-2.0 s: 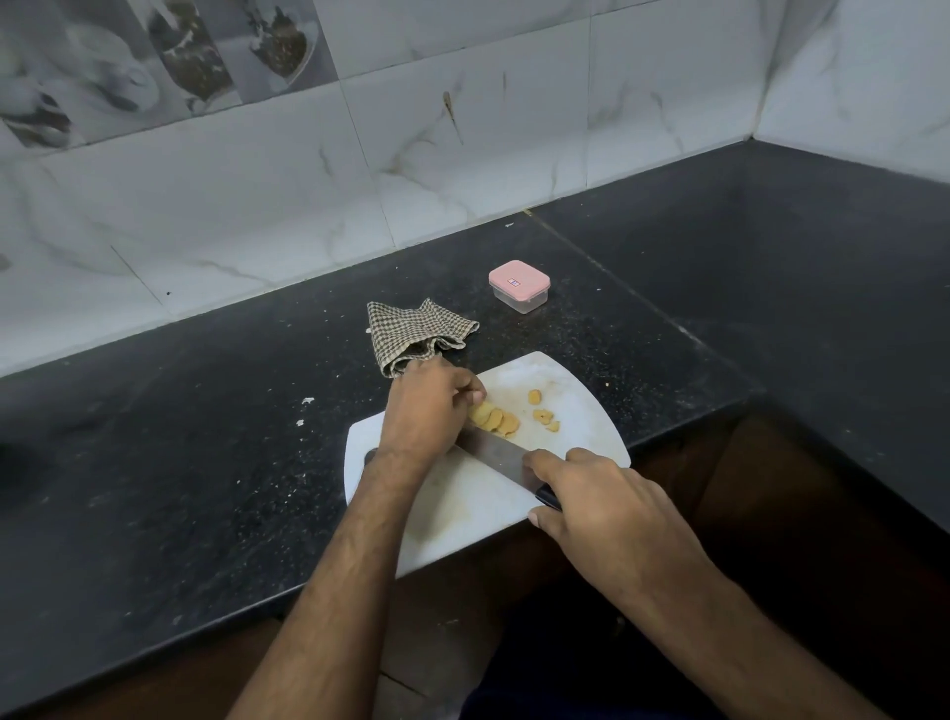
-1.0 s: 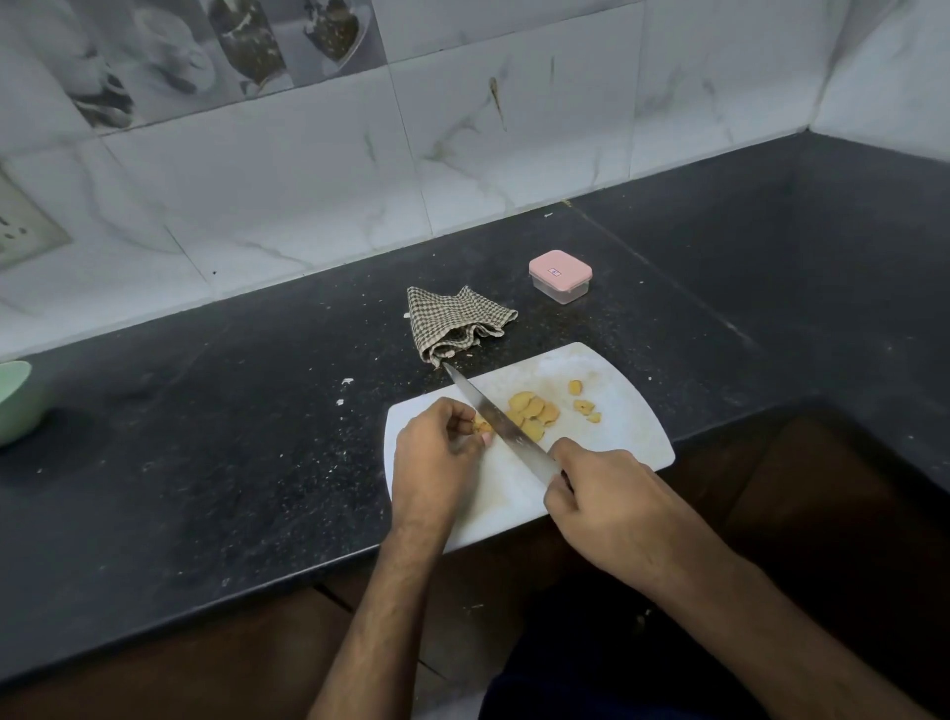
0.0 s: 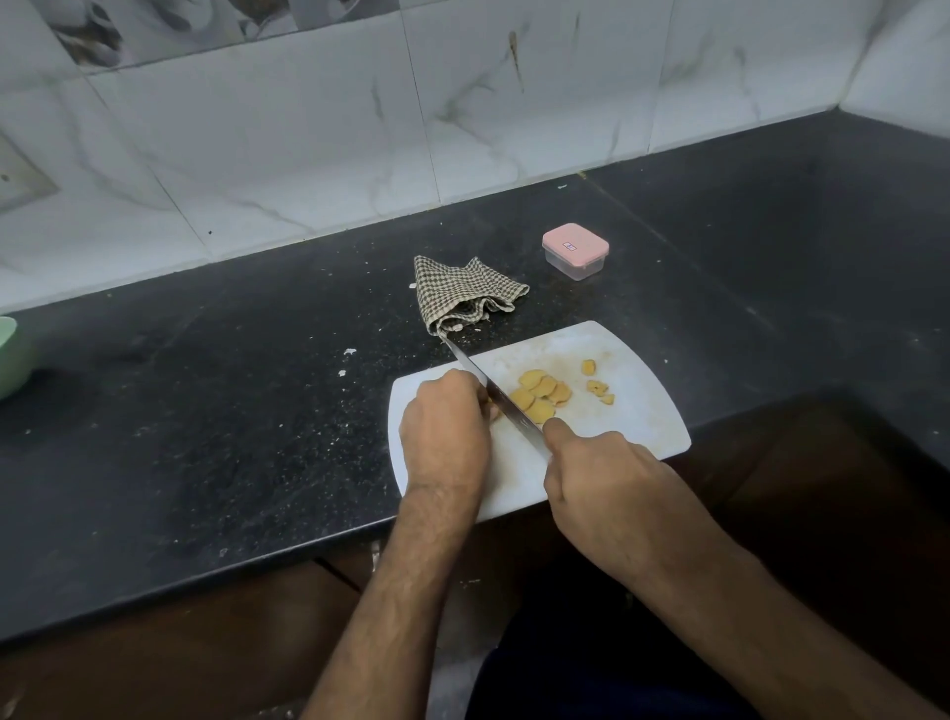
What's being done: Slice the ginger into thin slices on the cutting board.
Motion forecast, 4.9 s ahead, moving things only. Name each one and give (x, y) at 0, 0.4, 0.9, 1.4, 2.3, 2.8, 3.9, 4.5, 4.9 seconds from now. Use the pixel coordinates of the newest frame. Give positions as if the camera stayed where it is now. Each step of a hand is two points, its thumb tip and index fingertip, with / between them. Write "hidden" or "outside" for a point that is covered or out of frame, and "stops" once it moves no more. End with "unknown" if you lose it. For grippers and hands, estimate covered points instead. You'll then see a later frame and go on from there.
steel kitchen knife with black handle: (521, 423) (516, 417) (511, 415) (508, 412) (526, 434) (560, 418) (586, 419) (605, 393) (592, 399)
left hand: (489, 397)/(483, 398) (474, 406)/(485, 410) (481, 404)/(485, 410) (485, 399)/(485, 405) (491, 405)/(483, 398) (497, 394)/(474, 376) (503, 354)/(505, 342) (520, 351)/(521, 347) (513, 353)/(525, 351)
right hand: (545, 457)/(535, 427) (549, 465)/(530, 423) (541, 467)/(523, 426) (542, 461)/(524, 428) (551, 465)/(545, 446) (590, 445)/(600, 463) (603, 441)/(594, 420) (615, 431)/(633, 434) (601, 432)/(617, 423)

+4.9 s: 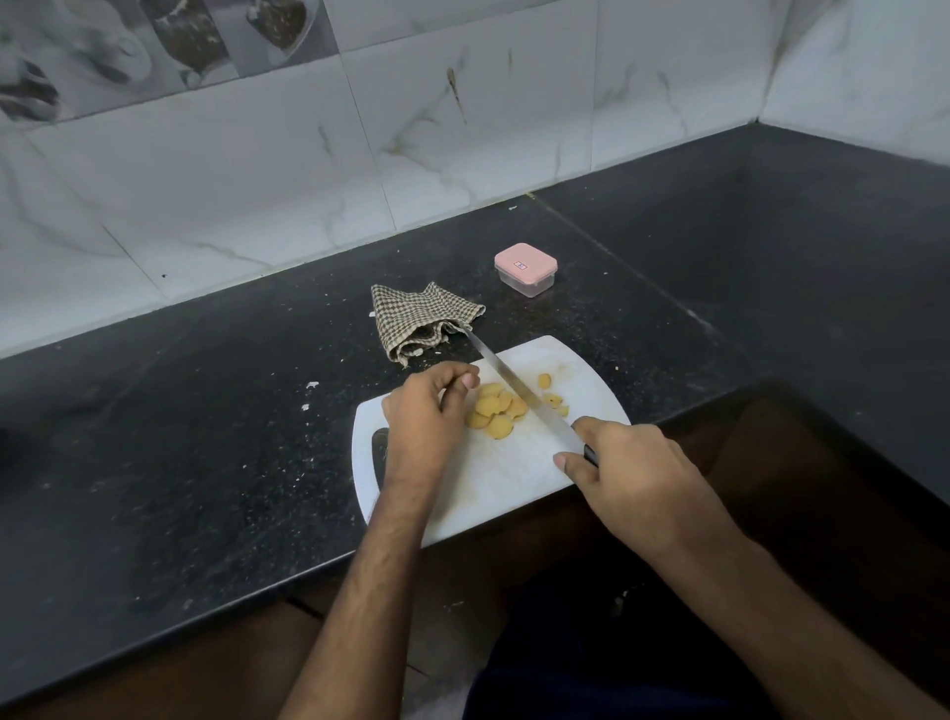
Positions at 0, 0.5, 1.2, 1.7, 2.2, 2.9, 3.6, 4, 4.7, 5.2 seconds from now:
steel kitchen knife with black handle: (545, 413) (496, 436) (467, 438) (461, 437) (468, 438) (461, 431) (450, 421) (449, 419) (456, 425) (460, 429)
left hand: (468, 374)/(480, 371) (458, 429)/(434, 408) (452, 420)/(443, 421) (448, 425)/(443, 424) (446, 421)/(445, 412) (448, 423)/(445, 418) (444, 425)/(447, 426) stops
right hand: (554, 444)/(570, 434) (507, 459)/(526, 469) (480, 456)/(485, 442) (487, 463)/(484, 448) (486, 458)/(491, 444) (496, 463)/(486, 446) (482, 452)/(470, 428) (483, 457)/(473, 432) (489, 462)/(483, 442) (494, 466)/(479, 442)

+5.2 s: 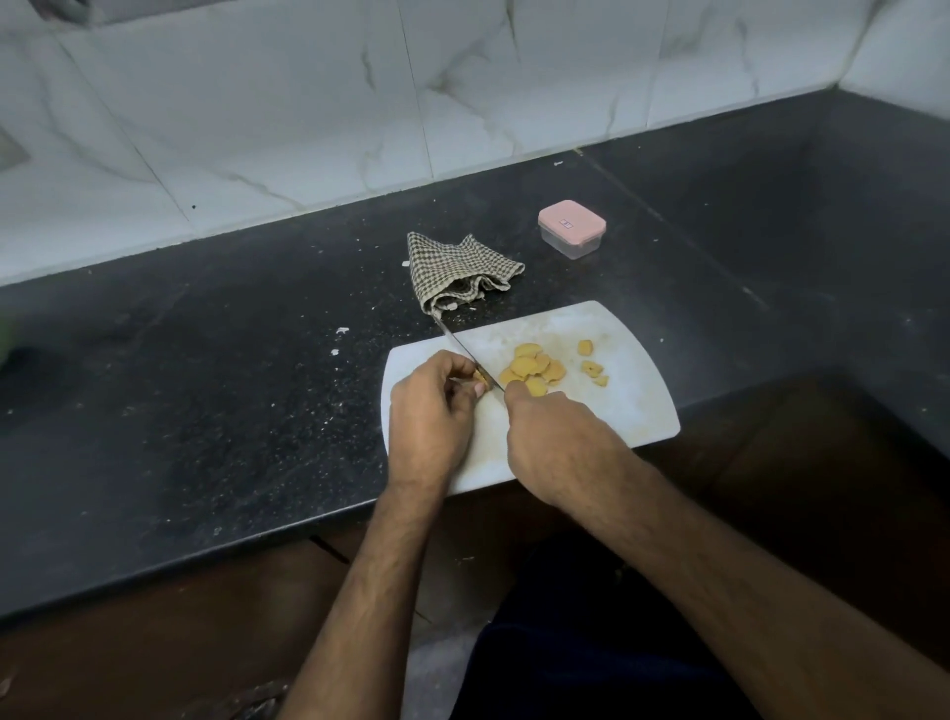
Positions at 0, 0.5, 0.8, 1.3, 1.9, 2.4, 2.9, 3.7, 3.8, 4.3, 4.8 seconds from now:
steel kitchen knife with black handle: (494, 383) (524, 388) (532, 379) (502, 390) (491, 377) (488, 378) (509, 363) (497, 383) (496, 382) (494, 379) (486, 371)
right hand: (527, 424)/(513, 398) (546, 419)/(535, 382) (552, 398)/(543, 377) (520, 417)/(514, 391) (528, 412)/(507, 385) (529, 410)/(506, 384) (545, 393)/(524, 358) (524, 416)/(511, 388) (526, 418)/(510, 382) (530, 412)/(512, 383) (515, 396)/(504, 372)

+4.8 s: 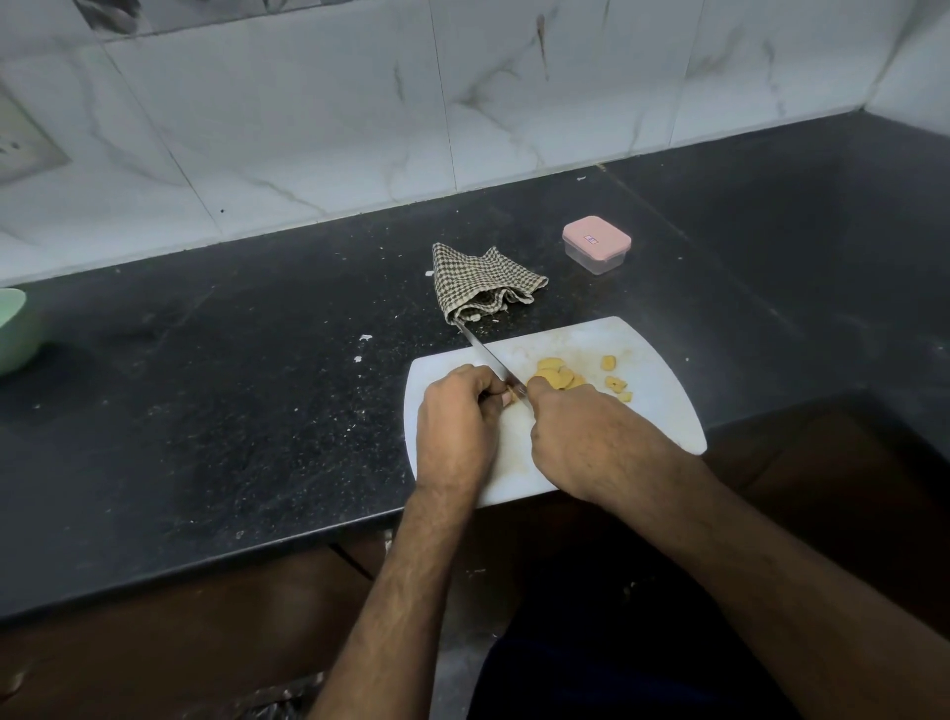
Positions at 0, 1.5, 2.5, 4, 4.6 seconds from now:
steel kitchen knife with black handle: (517, 387) (514, 393) (534, 401) (545, 404) (545, 406)
left hand: (503, 395)/(506, 400) (502, 395)/(499, 387) (515, 393)/(496, 372) (498, 399)/(511, 383) (512, 397)/(512, 394)
right hand: (546, 414)/(533, 389) (550, 432)/(534, 400) (574, 466)/(553, 417) (565, 432)/(564, 417) (565, 438)/(565, 420)

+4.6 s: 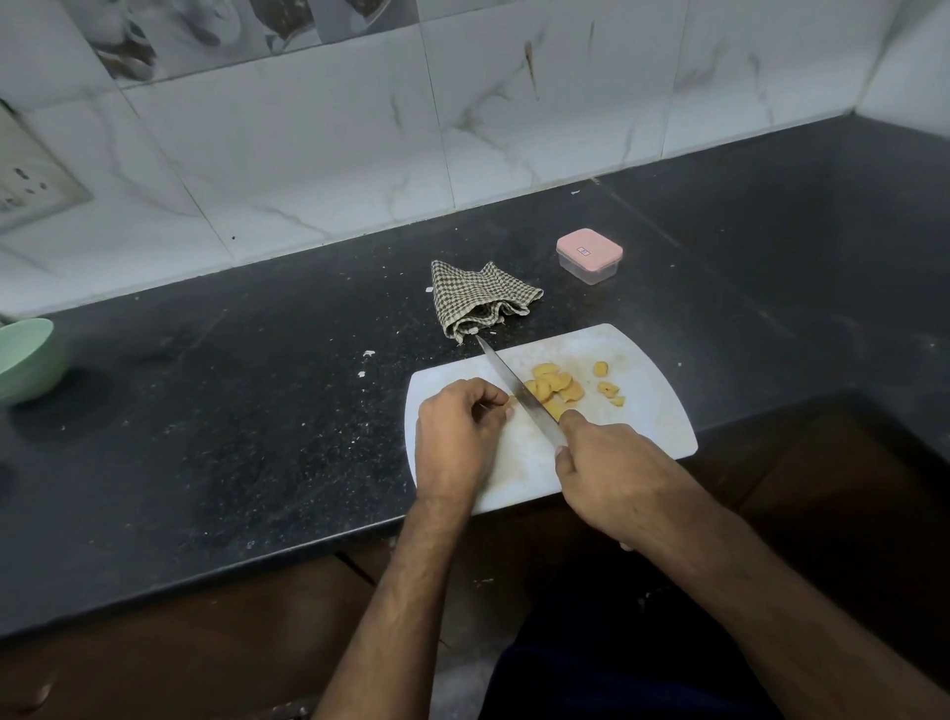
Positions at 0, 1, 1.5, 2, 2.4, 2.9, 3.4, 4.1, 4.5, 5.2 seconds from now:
steel kitchen knife with black handle: (537, 413) (533, 412) (562, 406) (562, 406) (550, 409) (546, 414) (544, 415) (548, 417) (545, 419) (567, 417)
left hand: (507, 405)/(506, 402) (501, 398)/(500, 403) (532, 411)/(515, 404) (484, 380)/(491, 395) (504, 400)/(504, 386) (503, 399)/(504, 391) (481, 396)/(493, 394) (506, 403)/(493, 400) (493, 414)/(502, 397) (520, 405)/(507, 380)
right hand: (556, 443)/(557, 426) (553, 444)/(553, 428) (586, 436)/(586, 426) (587, 436)/(589, 433) (576, 443)/(576, 438) (565, 444)/(568, 437) (564, 444)/(568, 435) (569, 446)/(570, 435) (567, 450)/(568, 439) (589, 445)/(592, 441)

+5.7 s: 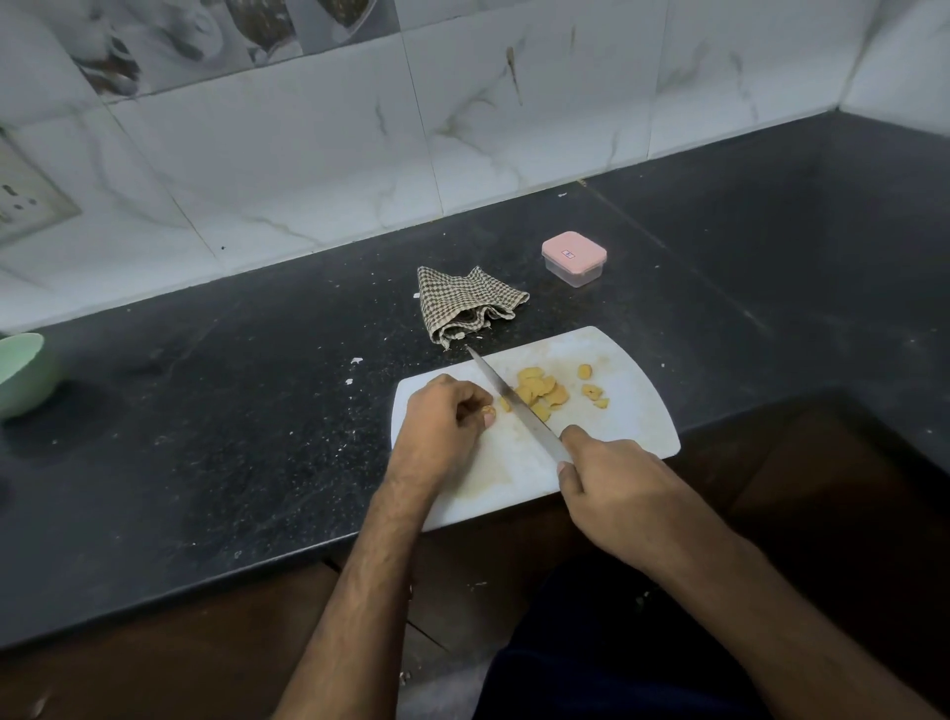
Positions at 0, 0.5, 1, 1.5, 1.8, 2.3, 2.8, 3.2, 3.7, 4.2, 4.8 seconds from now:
steel kitchen knife with black handle: (536, 428) (533, 422) (519, 433) (516, 434) (515, 432) (512, 435) (505, 434) (503, 430) (494, 430) (493, 426) (501, 428)
piece of ginger root: (497, 405) (486, 413) stops
left hand: (488, 410)/(487, 397) (485, 409)/(482, 401) (481, 411)/(480, 413) (478, 410)/(483, 416) (483, 413)/(484, 415) (486, 412)/(484, 415) (483, 416)/(479, 417) (470, 413)/(475, 416) (467, 414)/(472, 418) stops
right hand: (555, 457)/(557, 446) (554, 454)/(555, 438) (538, 462)/(541, 445) (551, 489)/(533, 448) (545, 488)/(530, 448) (544, 483)/(528, 453) (541, 479)/(523, 450) (540, 477)/(521, 447) (529, 475)/(511, 439) (527, 479)/(509, 438) (531, 469)/(515, 434)

